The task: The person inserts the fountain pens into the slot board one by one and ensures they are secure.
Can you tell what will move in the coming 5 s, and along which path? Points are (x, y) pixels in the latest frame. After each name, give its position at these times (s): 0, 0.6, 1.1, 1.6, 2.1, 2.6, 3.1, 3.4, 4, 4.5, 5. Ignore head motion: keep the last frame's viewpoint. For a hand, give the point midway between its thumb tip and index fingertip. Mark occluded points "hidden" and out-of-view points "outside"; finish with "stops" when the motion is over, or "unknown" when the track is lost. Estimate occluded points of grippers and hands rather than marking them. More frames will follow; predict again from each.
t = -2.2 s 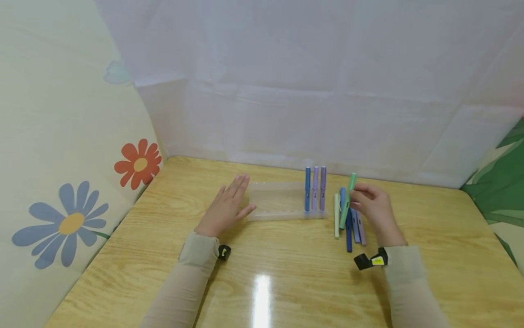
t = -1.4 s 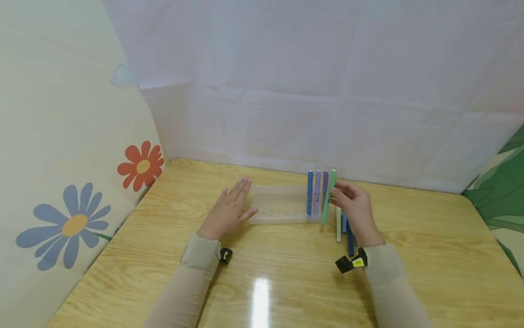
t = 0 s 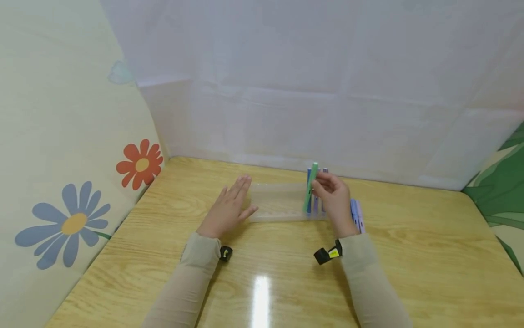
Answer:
right hand: (295, 177) (289, 181) (287, 185) (287, 185) (304, 179) (338, 188) (342, 201) (343, 207) stops

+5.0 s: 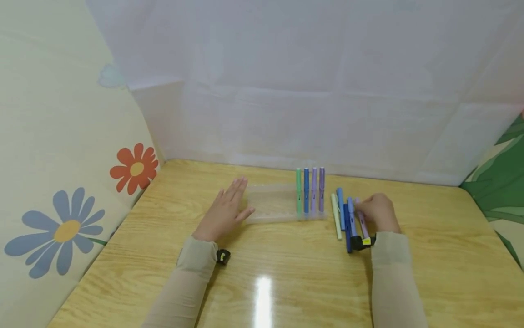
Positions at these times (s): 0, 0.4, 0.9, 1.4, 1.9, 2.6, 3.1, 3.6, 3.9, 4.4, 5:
lilac fountain pen: (363, 221) (363, 217) (360, 208) (352, 204) (337, 200) (321, 194) (309, 192) (301, 189) (299, 193) (298, 194) (294, 194)
right hand: (340, 207) (342, 202) (341, 191) (333, 186) (320, 182) (307, 180) (297, 179) (290, 180) (287, 182) (282, 183) (277, 182)

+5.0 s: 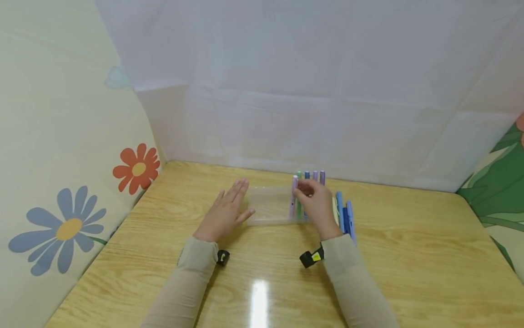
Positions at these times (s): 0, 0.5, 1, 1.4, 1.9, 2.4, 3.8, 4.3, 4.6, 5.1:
periwinkle blue fountain pen: (352, 225) (352, 225) (352, 225) (352, 225) (352, 225) (352, 225) (356, 228) (357, 227) (358, 223) (351, 213)
right hand: (277, 184) (285, 185) (303, 190) (323, 195) (333, 202) (335, 210) (335, 219) (337, 217) (335, 212) (333, 201)

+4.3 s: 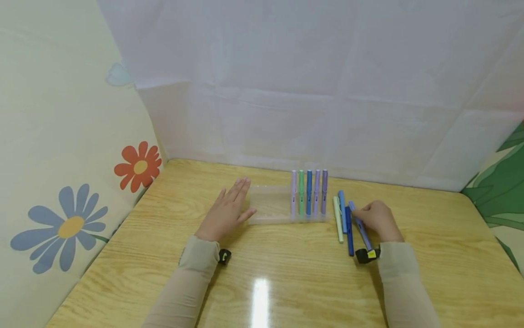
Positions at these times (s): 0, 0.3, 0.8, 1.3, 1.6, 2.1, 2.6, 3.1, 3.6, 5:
periwinkle blue fountain pen: (360, 227) (361, 223) (354, 213) (351, 207) (349, 206) (345, 205) (338, 204) (326, 205) (312, 201) (290, 191)
right hand: (340, 216) (337, 211) (336, 200) (333, 194) (330, 192) (327, 190) (322, 190) (310, 191) (297, 188) (275, 181)

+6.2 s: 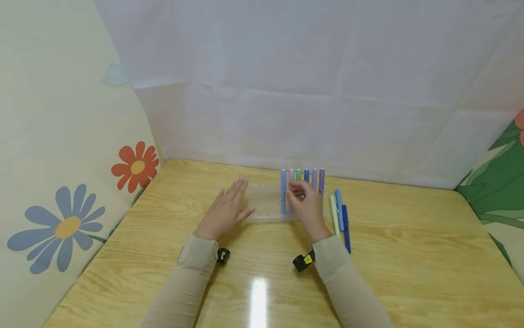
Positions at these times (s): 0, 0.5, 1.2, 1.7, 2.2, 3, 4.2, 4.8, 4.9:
right hand: (271, 186) (281, 180) (322, 196) (327, 205) (328, 212) (329, 216) (329, 212) (329, 205) (329, 204)

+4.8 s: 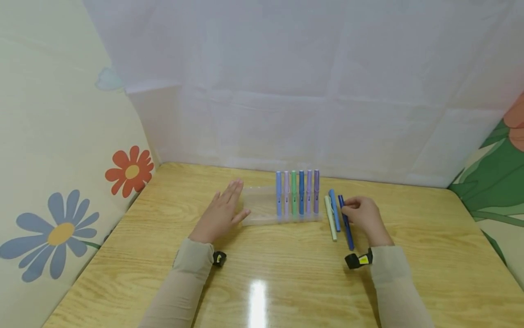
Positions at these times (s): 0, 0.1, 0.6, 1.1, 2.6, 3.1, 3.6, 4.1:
navy blue fountain pen: (346, 222) (346, 222) (343, 215) (337, 213) (295, 195) (282, 193) (276, 193) (276, 195)
right hand: (325, 205) (325, 205) (323, 197) (320, 196) (283, 184) (270, 181) (263, 183) (261, 184)

